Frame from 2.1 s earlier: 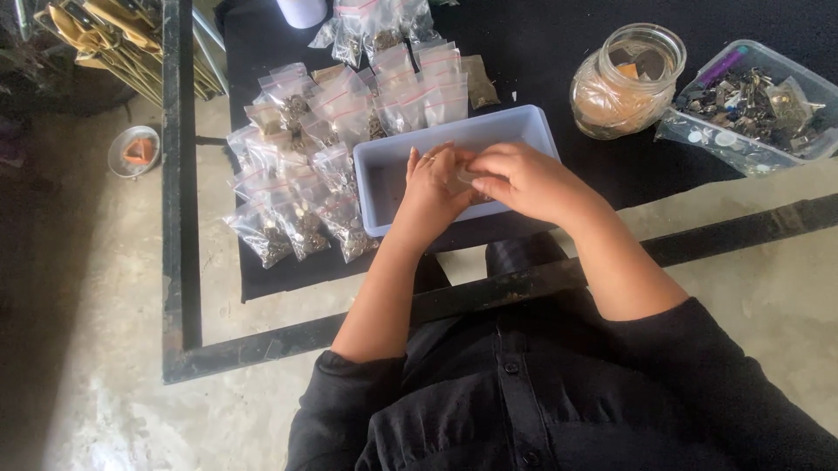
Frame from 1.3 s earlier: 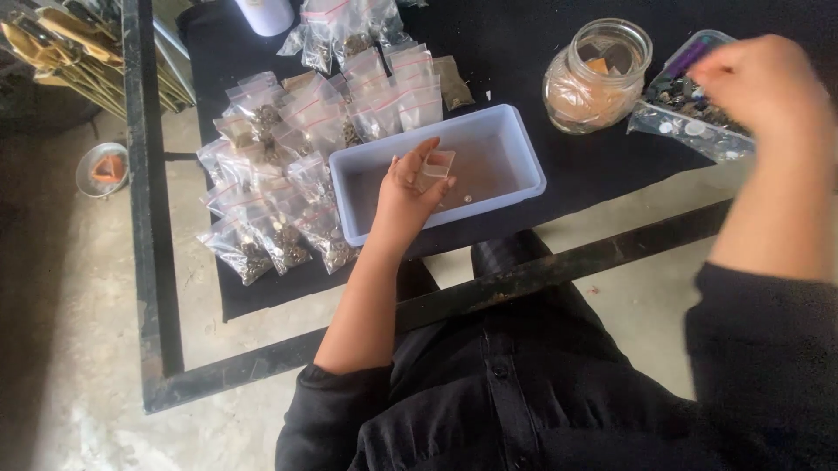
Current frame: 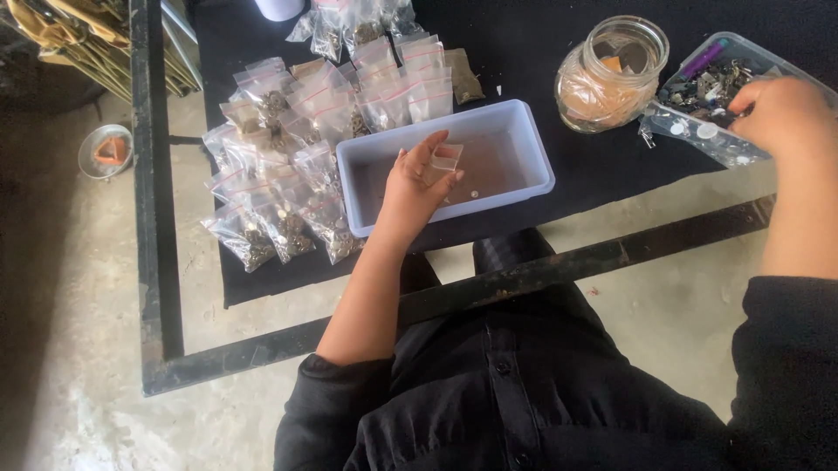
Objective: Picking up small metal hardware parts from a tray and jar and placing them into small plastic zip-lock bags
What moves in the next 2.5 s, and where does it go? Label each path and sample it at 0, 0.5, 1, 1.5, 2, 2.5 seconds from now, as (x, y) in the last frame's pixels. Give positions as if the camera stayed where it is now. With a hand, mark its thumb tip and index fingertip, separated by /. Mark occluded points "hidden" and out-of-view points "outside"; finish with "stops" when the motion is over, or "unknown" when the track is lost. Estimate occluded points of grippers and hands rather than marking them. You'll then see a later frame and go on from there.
pinch of small metal parts: hidden (766, 97) (799, 35) (484, 114) (458, 138) (456, 122)
left hand: (456, 173)/(448, 134) (457, 175)/(449, 136) (456, 172)/(446, 131) (460, 173)/(436, 115) (461, 172)/(431, 112) (460, 169)/(429, 113)
right hand: (734, 128)/(730, 112) (770, 85)/(776, 81) (826, 48)/(816, 26) (494, 106)/(483, 93) (449, 136)/(443, 125) (451, 134)/(435, 131)

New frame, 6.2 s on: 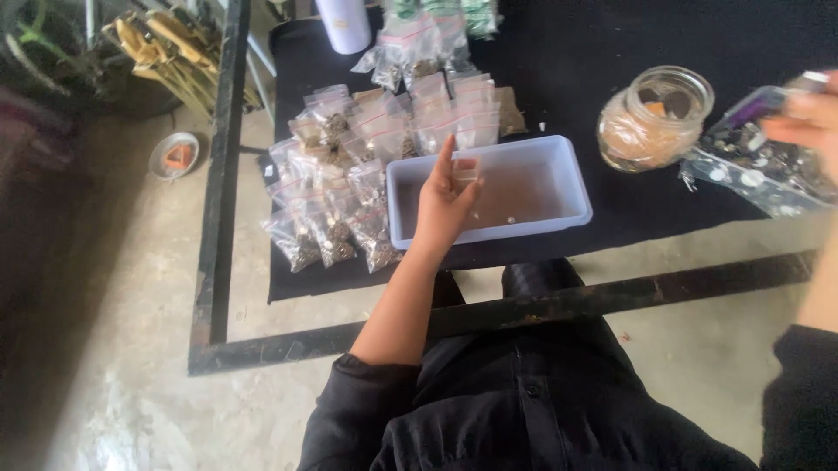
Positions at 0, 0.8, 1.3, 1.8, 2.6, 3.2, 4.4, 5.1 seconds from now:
small clear zip-lock bag: (463, 174) (469, 177) (473, 179) (473, 185) (460, 184) (472, 154) (508, 119) (512, 118)
pinch of small metal parts: (808, 84) (482, 156) (486, 149) (478, 171) hidden hidden hidden hidden
left hand: (481, 189)/(451, 137) (485, 193)/(460, 139) (486, 195)/(462, 139) (482, 195)/(460, 140) (480, 189)/(447, 139) (488, 180)/(486, 173) (464, 178)/(465, 158) (471, 180)/(475, 161)
right hand: (796, 103)/(802, 91) (485, 156)/(482, 146) (493, 161)/(483, 149) (495, 170)/(479, 149) (471, 188)/(469, 178) (491, 138)/(485, 110) (527, 115)/(514, 106) (651, 107)/(649, 122)

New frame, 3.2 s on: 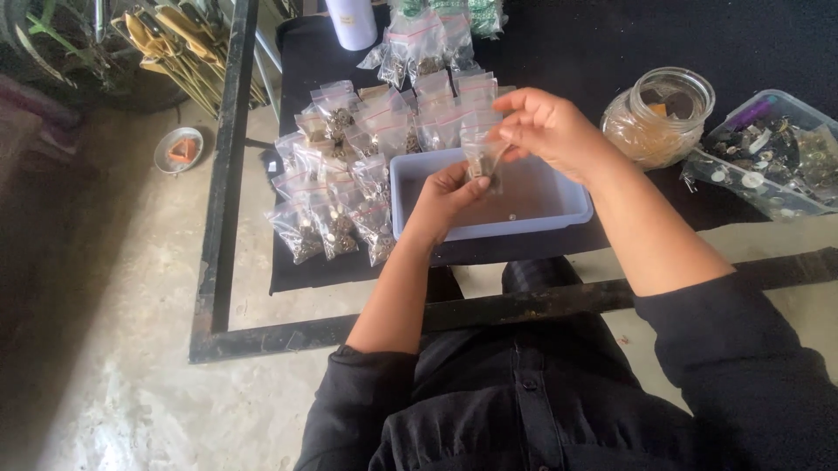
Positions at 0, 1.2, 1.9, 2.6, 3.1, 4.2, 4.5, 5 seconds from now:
small clear zip-lock bag: (482, 150) (517, 119) stops
left hand: (496, 178)/(494, 170) (472, 175)/(473, 155) (479, 177)/(483, 159) (480, 177)/(484, 159) (479, 179)/(483, 161) (467, 161)/(469, 170) stops
right hand: (501, 136)/(495, 108) (535, 115)/(522, 106) (660, 110)/(657, 124) (662, 111)/(659, 133) (663, 113)/(648, 121) (496, 182)/(490, 165) (509, 174)/(501, 178) (509, 174)/(502, 177)

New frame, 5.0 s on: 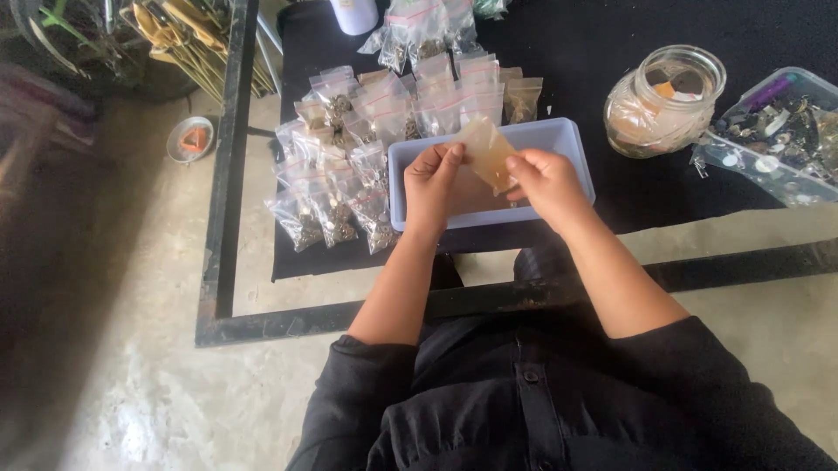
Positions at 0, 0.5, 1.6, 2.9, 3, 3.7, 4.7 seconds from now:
small yellowish zip-lock bag: (488, 153) (488, 156) (495, 175) (488, 187) (496, 185) (473, 163) (470, 161)
left hand: (460, 142)/(464, 157) (478, 164)/(471, 164) (519, 199)/(499, 154) (514, 205)/(502, 175) (521, 203)/(507, 175) (487, 169)/(482, 149) (486, 164)/(484, 149)
right hand: (510, 159)/(503, 162) (513, 149)/(514, 134) (510, 166)/(512, 170) (503, 193)/(497, 180) (519, 189)/(512, 177) (784, 122)/(804, 132) (719, 196)/(707, 191)

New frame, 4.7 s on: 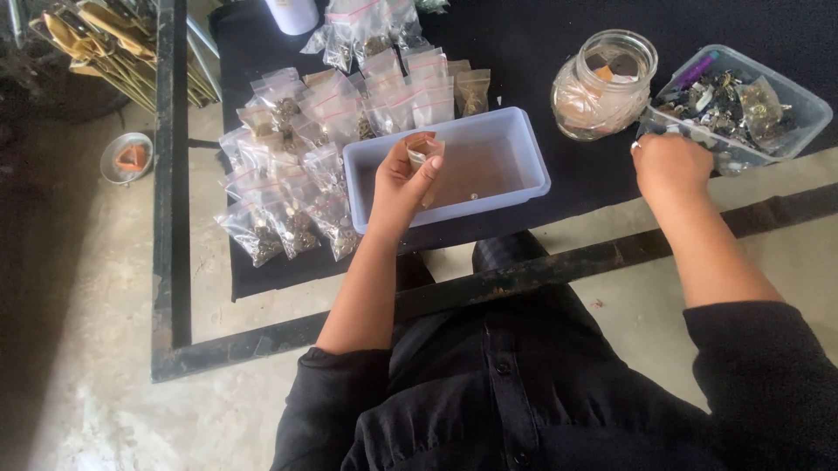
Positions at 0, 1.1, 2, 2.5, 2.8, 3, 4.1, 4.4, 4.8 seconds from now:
small yellowish zip-lock bag: (424, 157) (445, 168) (439, 165) (438, 164) (438, 165) (439, 164) (442, 167) (447, 168) (449, 172)
pinch of small metal parts: hidden hidden hidden hidden hidden hidden (664, 39) (585, 64) (457, 153)
clear plastic tray of hardware: (736, 109) (736, 109) (688, 124) (739, 101) (736, 101) (739, 100) (709, 113) stops
left hand: (440, 159)/(437, 144) (461, 175)/(456, 166) (454, 171)/(449, 159) (456, 175)/(444, 157) (452, 171)/(449, 159) (453, 171)/(448, 157) (457, 175)/(452, 164) (463, 178)/(455, 164) (469, 186)/(453, 163)
right hand: (660, 171)/(649, 168) (683, 49)/(662, 44) (633, 125)/(641, 99) (611, 122)/(629, 91) (624, 124)/(629, 105) (627, 114)/(625, 101) (662, 55)/(663, 30) (591, 85)/(587, 50) (466, 167)/(448, 139)

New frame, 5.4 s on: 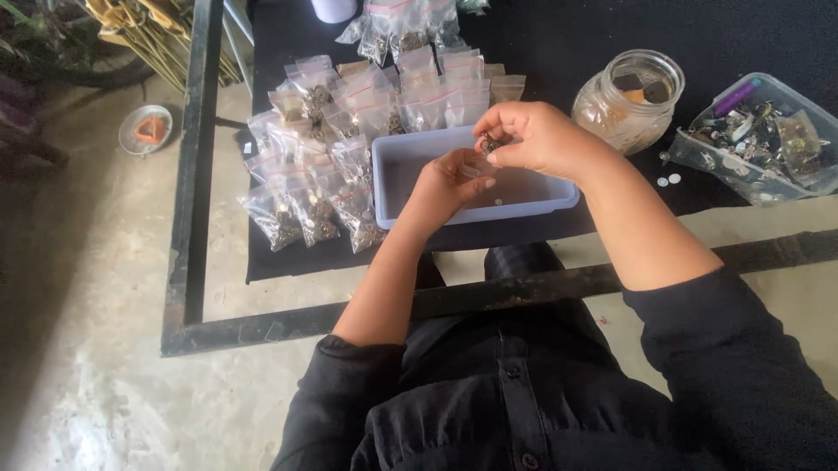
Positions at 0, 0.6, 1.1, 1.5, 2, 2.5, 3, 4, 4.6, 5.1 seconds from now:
small yellowish zip-lock bag: (474, 170) (476, 173) (473, 173) (462, 168) (412, 157) (408, 149) (459, 158) stops
left hand: (500, 190)/(482, 164) (501, 191)/(486, 167) (501, 185)/(486, 163) (495, 180)/(482, 148) (434, 137)/(430, 133) (433, 135)/(427, 131) (477, 163)/(471, 153) (482, 164)/(476, 160) (489, 167)/(478, 162) (489, 165)/(475, 164)
right hand: (492, 162)/(473, 135) (489, 156)/(471, 146) (496, 161)/(483, 152) (481, 155)/(478, 161) (451, 214)/(448, 208) (435, 212)/(436, 206) (504, 132)/(505, 134) (645, 185)/(659, 153) (636, 168)/(654, 147) (632, 139)/(662, 107)

